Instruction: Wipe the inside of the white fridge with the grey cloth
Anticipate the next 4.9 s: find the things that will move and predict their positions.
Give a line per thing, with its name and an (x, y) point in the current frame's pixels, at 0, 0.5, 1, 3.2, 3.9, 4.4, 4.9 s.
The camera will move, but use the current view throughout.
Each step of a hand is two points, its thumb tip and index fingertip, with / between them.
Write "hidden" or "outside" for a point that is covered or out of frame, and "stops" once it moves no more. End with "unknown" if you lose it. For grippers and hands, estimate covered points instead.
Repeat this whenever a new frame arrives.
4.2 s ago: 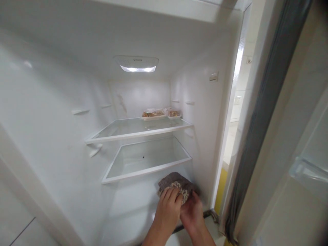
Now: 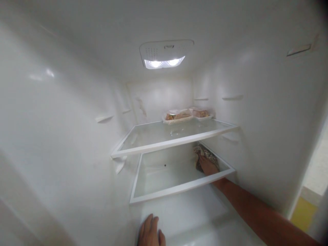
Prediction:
grey patterned cloth: hidden (224, 180) (239, 195) (173, 158) (176, 198) (217, 193) (234, 172)
left hand: (153, 230)/(156, 218) (153, 228)/(156, 215) (153, 231)/(156, 217) (156, 241)/(158, 221) (152, 238)/(158, 223) (149, 233)/(154, 219) (150, 232)/(155, 221)

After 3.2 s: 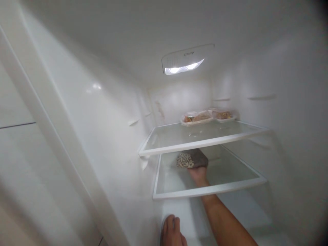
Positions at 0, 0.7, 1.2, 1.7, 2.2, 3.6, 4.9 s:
grey patterned cloth: (192, 159) (197, 199) (243, 201) (266, 180) (225, 180) (228, 167) (173, 158)
left hand: (177, 237)/(178, 219) (173, 233)/(178, 220) (171, 228)/(174, 216) (171, 228)/(176, 218) (173, 227)/(176, 214) (170, 207)/(170, 189) (171, 204)/(171, 191)
right hand: (199, 153)/(192, 150) (203, 190)/(193, 188) (260, 202)/(257, 197) (255, 191)/(249, 176) (208, 175)/(209, 165) (215, 169)/(215, 158) (163, 162)/(166, 154)

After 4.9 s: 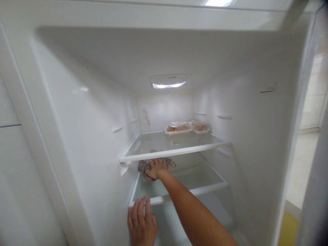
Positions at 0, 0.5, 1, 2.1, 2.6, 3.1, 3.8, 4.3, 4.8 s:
grey patterned cloth: (155, 166) (196, 163) (189, 184) (155, 171) (155, 170) (163, 186) (202, 170) (194, 161) (158, 169)
left hand: (148, 214)/(149, 199) (148, 214)/(148, 201) (150, 222)/(148, 203) (148, 215)/(146, 197) (146, 220)/(147, 197) (143, 219)/(146, 198) (145, 219)/(147, 197) (147, 213)/(147, 198) (146, 215)/(144, 198)
right hand: (144, 170)/(149, 163) (190, 163)/(192, 159) (177, 189)/(179, 177) (140, 171)/(148, 164) (140, 171)/(146, 164) (147, 194)/(150, 182) (188, 172)/(191, 164) (183, 160)/(185, 154) (147, 172)/(151, 164)

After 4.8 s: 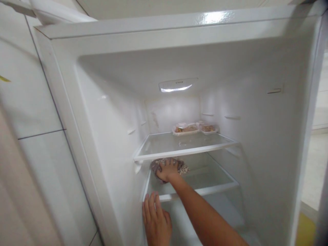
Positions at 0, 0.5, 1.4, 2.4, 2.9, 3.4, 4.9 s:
grey patterned cloth: (168, 168) (166, 182) (208, 167) (164, 171) (155, 175) (142, 179) hidden
left hand: (159, 210)/(157, 193) (157, 214)/(155, 199) (156, 214)/(154, 198) (154, 227)/(156, 199) (173, 229)/(179, 206) (155, 178)/(157, 175) unknown
right hand: (157, 170)/(160, 163) (156, 192)/(155, 181) (198, 167)/(198, 161) (153, 168)/(155, 168) unknown

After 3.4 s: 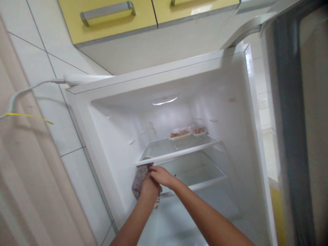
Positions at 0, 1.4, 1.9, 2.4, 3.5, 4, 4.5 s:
grey patterned cloth: (145, 182) hidden hidden (144, 169) hidden (150, 160) hidden
right hand: (151, 173)/(147, 169) (207, 199)/(199, 185) (206, 199)/(198, 185) (209, 200)/(197, 183) (208, 201)/(198, 184) (207, 200)/(199, 184) (210, 201)/(199, 184)

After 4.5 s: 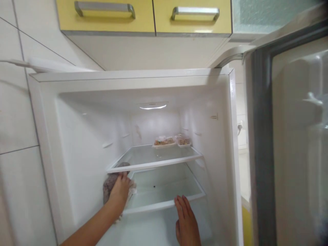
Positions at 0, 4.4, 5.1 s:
right hand: (185, 221)/(175, 200) (188, 215)/(181, 201) (200, 214)/(195, 194)

